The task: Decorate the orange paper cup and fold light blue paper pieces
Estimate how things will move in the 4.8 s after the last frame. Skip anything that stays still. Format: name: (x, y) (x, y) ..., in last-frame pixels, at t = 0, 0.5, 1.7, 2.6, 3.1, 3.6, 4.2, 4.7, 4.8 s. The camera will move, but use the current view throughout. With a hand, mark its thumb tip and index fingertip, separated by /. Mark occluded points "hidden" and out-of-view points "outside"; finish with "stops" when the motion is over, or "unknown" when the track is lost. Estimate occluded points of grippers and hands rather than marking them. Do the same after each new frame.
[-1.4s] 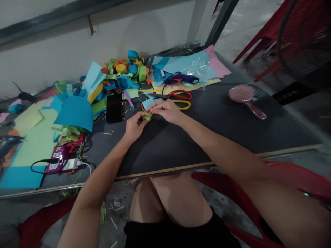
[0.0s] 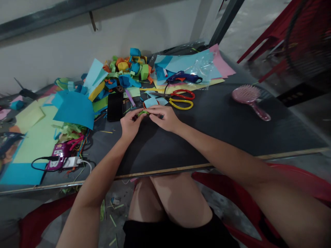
left hand: (145, 114)/(144, 109) (146, 116)/(146, 116) (148, 117)/(146, 117) (145, 116)/(145, 117) (147, 118)/(147, 113) stops
right hand: (149, 115)/(143, 113) (147, 117)/(146, 117) (148, 114)/(146, 116) (149, 116)/(145, 115) (148, 114)/(149, 115) (148, 116)/(149, 117) (148, 116)/(150, 118) (147, 116)/(149, 117) (148, 114)/(149, 115)

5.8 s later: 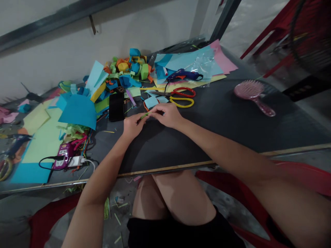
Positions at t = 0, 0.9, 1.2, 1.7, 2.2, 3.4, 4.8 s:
light green folded paper strip: (145, 115) (147, 117) (147, 115) (146, 111) (144, 109) (141, 107) (143, 109)
dark blue hot glue gun: (183, 74) (183, 74) (183, 74) (183, 74) (183, 74) (194, 58) (164, 92)
left hand: (147, 117)/(149, 115) (148, 118)/(150, 121) (146, 117)/(149, 117) (147, 114)/(147, 110) (143, 112)/(140, 106) (141, 111)/(133, 107) (144, 113)/(140, 109)
right hand: (148, 114)/(149, 116) (148, 117)/(151, 119) (147, 116)/(150, 117) (150, 112)/(149, 112) (154, 108)/(151, 99) (189, 72)/(190, 71) (163, 100)/(165, 93)

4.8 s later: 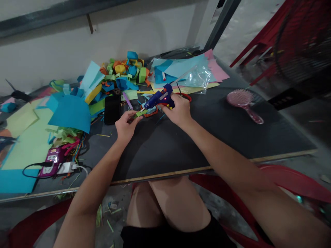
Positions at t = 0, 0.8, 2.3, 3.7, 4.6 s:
light green folded paper strip: (141, 113) (140, 111) (134, 108) (130, 107) (131, 107)
dark blue hot glue gun: (162, 97) (162, 95) (181, 86) (184, 93) (184, 93)
orange paper cup with light blue paper: (151, 111) (151, 111) (151, 111) (162, 114) (158, 127)
left hand: (141, 117)/(137, 113) (139, 116)/(135, 112) (132, 112)/(127, 109) (129, 110)/(124, 109) (129, 110)/(124, 108)
right hand: (160, 104)/(163, 98) (163, 104)/(164, 96) (181, 88)/(201, 74) (165, 93)/(153, 109) (162, 136)/(148, 122)

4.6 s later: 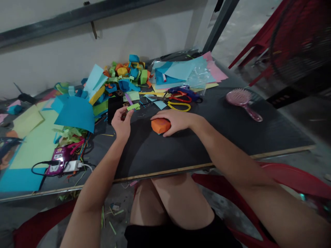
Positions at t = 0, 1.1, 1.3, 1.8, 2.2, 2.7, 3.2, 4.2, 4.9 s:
light green folded paper strip: (133, 107) (144, 117) stops
orange paper cup with light blue paper: (160, 125) (154, 110) (153, 111) (151, 114) stops
left hand: (132, 110)/(127, 108) (138, 114)/(139, 111) (138, 114)/(138, 111) (139, 116)/(140, 114) (140, 115)/(135, 109) (140, 116)/(142, 115) (144, 117)/(144, 113) (144, 117)/(145, 110) (147, 121)/(143, 111)
right hand: (164, 135)/(150, 121) (150, 112)/(149, 110) (149, 113)/(149, 112) (147, 116)/(147, 114) (147, 118)/(146, 115) (147, 117)/(146, 115) (149, 114)/(148, 112) (150, 113)/(149, 111) (149, 114)/(147, 113)

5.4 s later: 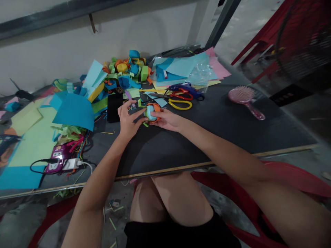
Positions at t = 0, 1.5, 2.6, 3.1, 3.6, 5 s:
light green folded paper strip: (145, 114) (150, 108) (144, 116) (149, 108) (142, 113) hidden
orange paper cup with light blue paper: (153, 113) (157, 107) (150, 114) (156, 108) (147, 121) (148, 115)
left hand: (147, 117)/(144, 109) (141, 113)/(138, 107) (149, 120)/(145, 109) (149, 117)/(143, 104) (130, 108)/(133, 104) (149, 120)/(143, 108)
right hand: (149, 113)/(148, 111) (154, 107)/(152, 107) (148, 110)/(144, 117) (153, 104)/(149, 107) (149, 123)/(148, 102) (155, 117)/(146, 103)

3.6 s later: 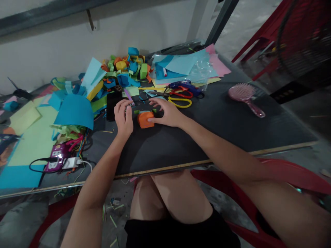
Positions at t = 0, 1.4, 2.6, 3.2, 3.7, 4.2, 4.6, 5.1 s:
light green folded paper strip: (142, 112) hidden (148, 108) (149, 110) (149, 108) hidden hidden hidden
orange paper cup with light blue paper: (146, 119) (148, 113) (150, 112) (150, 113) (150, 111) (147, 108) (147, 120) (147, 117)
left hand: (129, 107)/(132, 102) (148, 119)/(143, 106) (146, 117)/(145, 107) (141, 116)/(146, 109) (142, 116)/(144, 104) (148, 115)/(142, 107) (143, 111)/(138, 122) (133, 110)/(139, 104)
right hand: (148, 121)/(147, 101) (154, 115)/(146, 101) (150, 113)/(148, 107) (153, 113)/(151, 110) (153, 112)/(148, 101) (150, 114)/(147, 97) (150, 114)/(150, 113) (148, 125)/(146, 104)

